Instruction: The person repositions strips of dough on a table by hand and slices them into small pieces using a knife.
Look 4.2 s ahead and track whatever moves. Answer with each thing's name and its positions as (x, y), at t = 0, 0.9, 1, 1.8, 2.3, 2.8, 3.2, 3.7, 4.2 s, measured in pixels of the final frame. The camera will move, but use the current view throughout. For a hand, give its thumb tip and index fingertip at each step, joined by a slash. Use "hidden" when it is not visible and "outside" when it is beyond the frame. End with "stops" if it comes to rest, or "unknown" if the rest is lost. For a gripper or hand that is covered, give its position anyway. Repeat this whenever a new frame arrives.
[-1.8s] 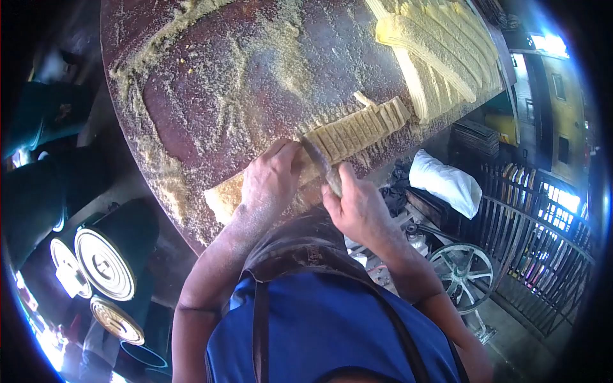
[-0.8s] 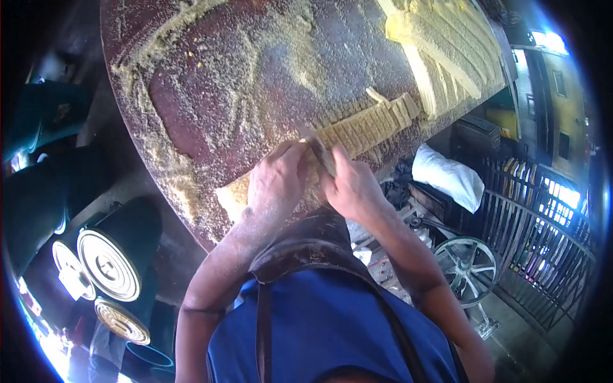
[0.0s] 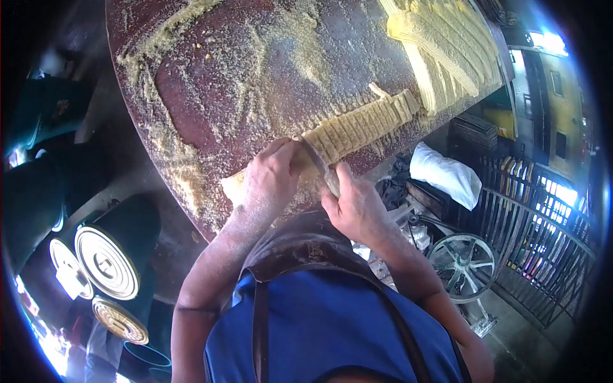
metal dough knife: (321, 165) (315, 168) (316, 178) (288, 153) (297, 189) (288, 178) (270, 157) (278, 194) (266, 176)
sliced yellow dough strip: (326, 143) (326, 145) (326, 144) (313, 145) (314, 149) (308, 152) (306, 150) (300, 156) (341, 140)
left hand: (296, 164)/(296, 147) (290, 172)/(287, 149) (290, 173)/(287, 152) (280, 176)/(280, 158) (270, 179)/(271, 162) (263, 187)/(262, 163) (258, 183)/(258, 165) (253, 189)/(254, 168) (251, 189)/(255, 173)
right hand: (324, 189)/(336, 174) (319, 199)/(333, 175) (321, 209)/(333, 186) (291, 190)/(302, 177) (300, 220)/(314, 210) (289, 209)/(305, 198) (276, 194)/(286, 182) (277, 221)/(291, 208) (269, 206)/(279, 171)

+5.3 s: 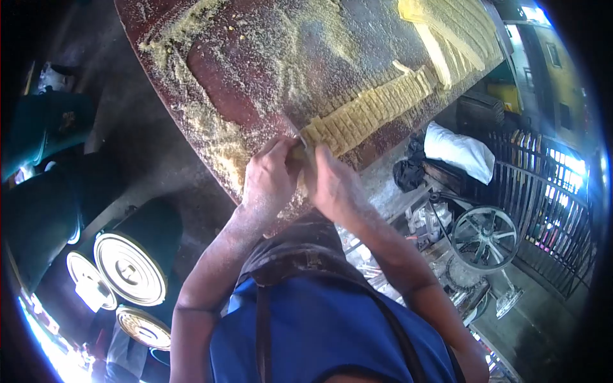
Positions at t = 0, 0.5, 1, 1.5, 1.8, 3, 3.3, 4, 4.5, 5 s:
metal dough knife: (303, 142) (319, 175) (312, 159) (288, 156) (304, 161) (279, 158) (324, 148) (467, 57) (462, 65) (447, 53)
sliced yellow dough strip: (350, 123) (350, 126) (349, 122) (350, 124) (351, 120) (356, 116) (357, 108) stops
left hand: (295, 161)/(295, 143) (286, 165)/(288, 147) (284, 169)/(282, 149) (275, 168)/(275, 153) (276, 171)/(276, 154) (262, 168)/(262, 157) (260, 170)/(261, 159) (263, 172)/(254, 170) (389, 41)/(380, 29) outside
right hand: (310, 172)/(319, 159) (319, 201)/(331, 188) (309, 189)/(326, 177) (287, 180)/(298, 171) (296, 190)/(314, 184) (277, 187)/(292, 176) (326, 161)/(328, 154) (477, 74)/(480, 60) (473, 85)/(473, 70) (463, 63)/(462, 52)

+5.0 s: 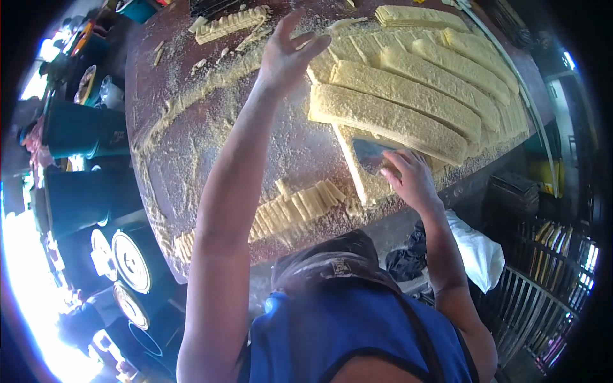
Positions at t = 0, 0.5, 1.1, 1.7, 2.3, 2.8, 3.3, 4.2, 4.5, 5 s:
metal dough knife: (376, 155) (390, 161) stops
sliced yellow dough strip: (265, 219) (251, 217) (242, 203) (196, 85) (191, 70) stops
long yellow dough strip: (390, 118) (390, 118) (390, 118) (390, 118) (390, 118) (390, 118) (395, 123) (393, 123) (392, 123) (371, 121)
left hand: (325, 37)/(303, 19) (174, 240)/(160, 229) (209, 240)/(173, 227) (168, 120)/(141, 109) (175, 210)/(157, 192) (214, 236)/(198, 209) (314, 93)/(311, 102) (340, 96)/(311, 90) (332, 99)/(305, 97) (302, 120)/(296, 117)
right hand: (384, 171)/(386, 154) (308, 230)/(311, 193) (270, 217)/(280, 180) (214, 85)/(225, 47) (234, 172)/(253, 139) (317, 211)/(326, 190) (451, 142)/(462, 134) (447, 156)/(447, 134) (450, 155)/(444, 134) (445, 125)/(429, 105)

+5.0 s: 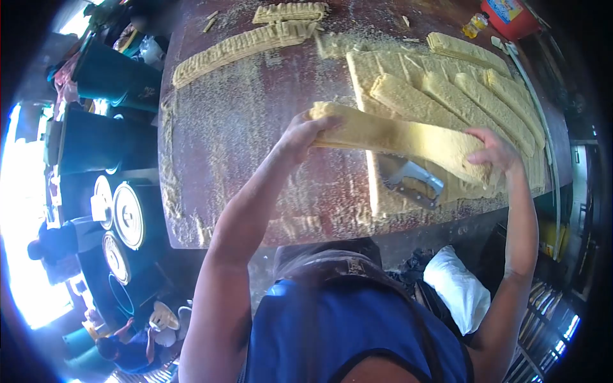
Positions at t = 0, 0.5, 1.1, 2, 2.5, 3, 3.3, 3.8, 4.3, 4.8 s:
metal dough knife: (412, 182) (412, 182) (412, 182) (412, 182) (412, 182) (409, 175) (409, 175) (333, 196) (324, 188) (410, 201)
long yellow dough strip: (402, 137) (246, 199) (241, 208) (254, 212) (246, 209) (244, 212) (252, 210) (247, 206) (245, 206) (255, 211)
left hand: (338, 119)/(332, 115) (185, 206)/(180, 195) (218, 228)/(215, 198) (307, 218)/(310, 188) (304, 218)/(309, 192) (309, 222)/(315, 184) (312, 219)/(318, 182) (311, 203)/(315, 189) (308, 202)/(308, 195) (335, 191)/(323, 180)
right hand: (470, 158)/(459, 136) (298, 198)/(306, 179) (285, 220)/(276, 183) (325, 193)/(324, 182) (323, 195)/(325, 181) (381, 189)/(392, 173) (409, 203)/(411, 185) (323, 218)/(341, 203) (319, 212)/(327, 204) (411, 223)/(423, 213)

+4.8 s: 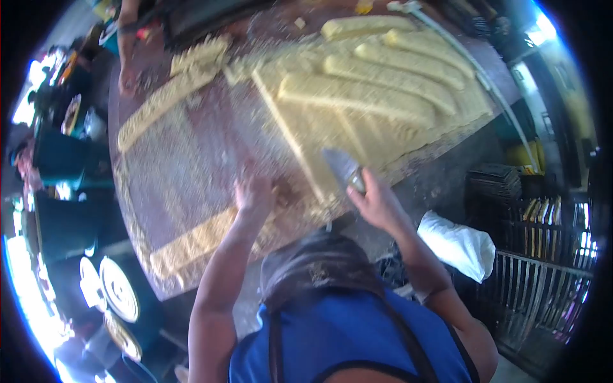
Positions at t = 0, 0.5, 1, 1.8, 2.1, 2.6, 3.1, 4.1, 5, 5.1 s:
metal dough knife: (347, 172) (399, 192) (388, 191) (280, 184) (267, 215) (261, 206) (260, 215) (249, 212) (247, 217) (247, 209)
long yellow dough strip: (211, 237) (211, 237) (211, 237) (211, 237) (203, 235) (200, 235) (203, 237) (199, 238) stops
small dough offcut: hidden (280, 183) (265, 134) hidden hidden hidden hidden hidden hidden hidden
left hand: (277, 193)/(264, 188) (288, 193)/(283, 182) (271, 122)/(269, 122) (243, 198)/(245, 186) (245, 210)/(245, 198) (243, 209)/(243, 203) (241, 212)/(241, 207) (231, 213)/(233, 206) (227, 216)/(229, 207) (227, 217)/(229, 209)
right hand: (349, 188)/(359, 175) (402, 199)/(408, 196) (390, 201)/(395, 194) (273, 199)/(282, 181) (256, 232)/(266, 214) (253, 217)/(260, 207) (248, 229)/(257, 222) (239, 228)/(246, 205) (233, 234)/(242, 218) (239, 227)/(245, 216)

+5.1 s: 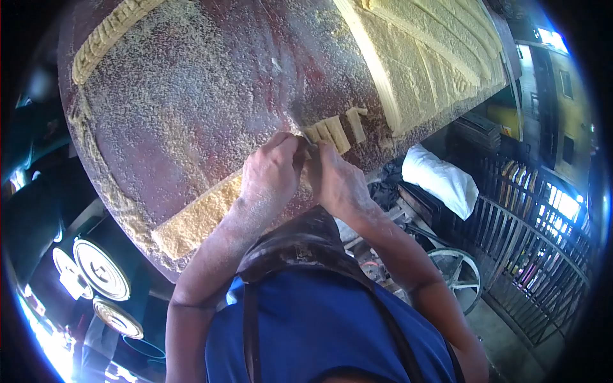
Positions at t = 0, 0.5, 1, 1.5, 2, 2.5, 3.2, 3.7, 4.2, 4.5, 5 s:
metal dough knife: (306, 140) (319, 168) (316, 180) (304, 176) (297, 170) (286, 168) (277, 183) (269, 177) (252, 170) (259, 207) (245, 205)
long yellow dough strip: (237, 195) (235, 194) (230, 198) (233, 196) (230, 198) (231, 198) (227, 201) stops
left hand: (298, 156)/(300, 144) (292, 161)/(293, 145) (286, 166)/(286, 151) (278, 172)/(276, 154) (267, 175)/(266, 160) (266, 177)/(265, 163) (249, 189)/(248, 171) (246, 189)/(245, 177) (241, 195)/(240, 179) (232, 199)/(232, 181) (228, 205)/(224, 186)
right hand: (316, 169)/(323, 153) (323, 195)/(335, 183) (324, 211)/(336, 198) (309, 204)/(322, 193) (301, 199)/(316, 184) (287, 189)/(300, 176) (280, 213)/(297, 204) (273, 201)/(284, 187) (261, 197)/(271, 183) (265, 235)/(278, 219) (252, 234)/(266, 219)

